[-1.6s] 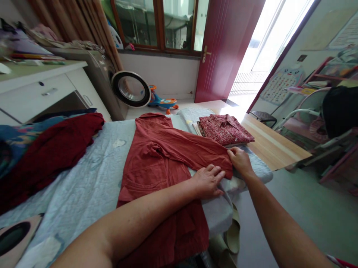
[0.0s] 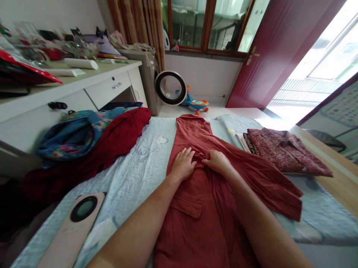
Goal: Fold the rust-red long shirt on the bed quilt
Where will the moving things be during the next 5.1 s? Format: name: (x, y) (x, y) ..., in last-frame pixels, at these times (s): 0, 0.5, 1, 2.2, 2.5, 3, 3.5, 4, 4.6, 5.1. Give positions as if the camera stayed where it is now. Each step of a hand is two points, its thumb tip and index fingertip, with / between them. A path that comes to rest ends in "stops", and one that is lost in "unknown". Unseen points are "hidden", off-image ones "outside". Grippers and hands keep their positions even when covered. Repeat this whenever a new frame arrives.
rust-red long shirt: (199, 176) (202, 169) (202, 166) (196, 164) stops
left hand: (195, 162)/(195, 152) (196, 163)/(195, 151) (194, 159)/(193, 149) (178, 126)/(175, 128) (180, 125)/(180, 123) (185, 126)/(181, 121) (186, 134)/(185, 129) (186, 130)/(182, 125) (193, 131)/(191, 126) (186, 140)/(185, 133)
right hand: (204, 159)/(207, 159) (215, 137)/(217, 138) (205, 134)/(207, 130) (190, 138)/(192, 133) (186, 142)/(190, 137) (186, 143)/(189, 138) (187, 142)/(189, 138) (188, 142)/(190, 138) stops

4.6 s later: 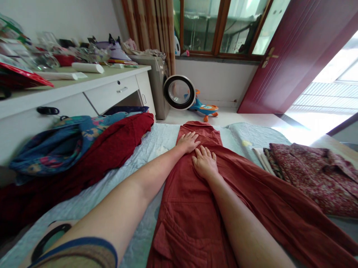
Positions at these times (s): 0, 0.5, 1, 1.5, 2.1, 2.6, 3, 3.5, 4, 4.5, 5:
rust-red long shirt: (201, 183) (202, 185) (201, 189) (202, 188) (205, 186) (206, 187) (204, 196) (207, 199) (211, 197) (207, 197) (205, 194)
left hand: (200, 141)/(198, 135) (190, 152)/(190, 143) (190, 162)/(190, 153) (198, 150)/(200, 144) (206, 151)/(205, 144) (210, 153)/(209, 145) (196, 164)/(196, 154) (204, 188)/(200, 168) (209, 198)/(207, 177) (181, 159)/(179, 152) (179, 151)/(177, 148)
right hand: (193, 156)/(195, 149) (194, 155)/(198, 148) (202, 158)/(203, 151) (198, 152)/(201, 144) (218, 154)/(222, 146) (224, 163)/(231, 156) (209, 182)/(206, 169) (214, 179)/(211, 173) (226, 170)/(222, 167) (211, 174)/(208, 173) (213, 173)/(209, 172)

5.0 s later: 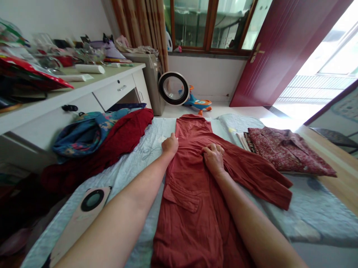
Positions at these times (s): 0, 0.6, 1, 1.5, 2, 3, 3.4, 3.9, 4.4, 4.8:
rust-red long shirt: (199, 168) (199, 169) (199, 166) (199, 171) (198, 173) (198, 182) (196, 185) (198, 176) (201, 173) (201, 171)
left hand: (177, 138)/(175, 136) (185, 143)/(181, 136) (185, 163)/(184, 152) (188, 183)/(188, 169) (189, 190)/(187, 174) outside/(167, 260) (170, 266)/(171, 247) (181, 211)/(182, 190) (192, 161)/(191, 150) (200, 164)/(197, 152)
right hand: (204, 152)/(201, 152) (203, 155)/(199, 155) (193, 175)/(193, 164) (186, 199)/(186, 180) (196, 215)/(196, 191) (183, 227)/(174, 217) (181, 224)/(170, 218) (189, 213)/(186, 194) (251, 164)/(249, 159) (267, 169)/(271, 170)

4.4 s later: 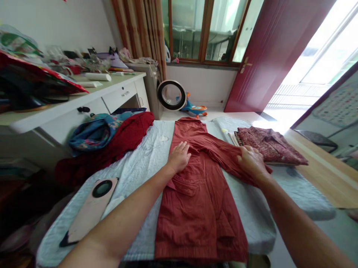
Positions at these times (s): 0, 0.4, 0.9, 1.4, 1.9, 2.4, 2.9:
rust-red long shirt: (197, 165) (198, 165) (197, 165) (194, 163) (194, 164) (193, 166) (193, 171)
left hand: (190, 155)/(189, 146) (197, 159)/(194, 149) (192, 154)/(193, 145) (193, 145)/(194, 146) (182, 158)/(182, 149) (179, 169)/(178, 153) (172, 180)/(180, 171)
right hand: (239, 155)/(238, 152) (253, 160)/(256, 161) (237, 152)/(238, 154) (187, 176)/(185, 177) (184, 199)/(181, 192) (190, 211)/(183, 205) (189, 216)/(180, 207)

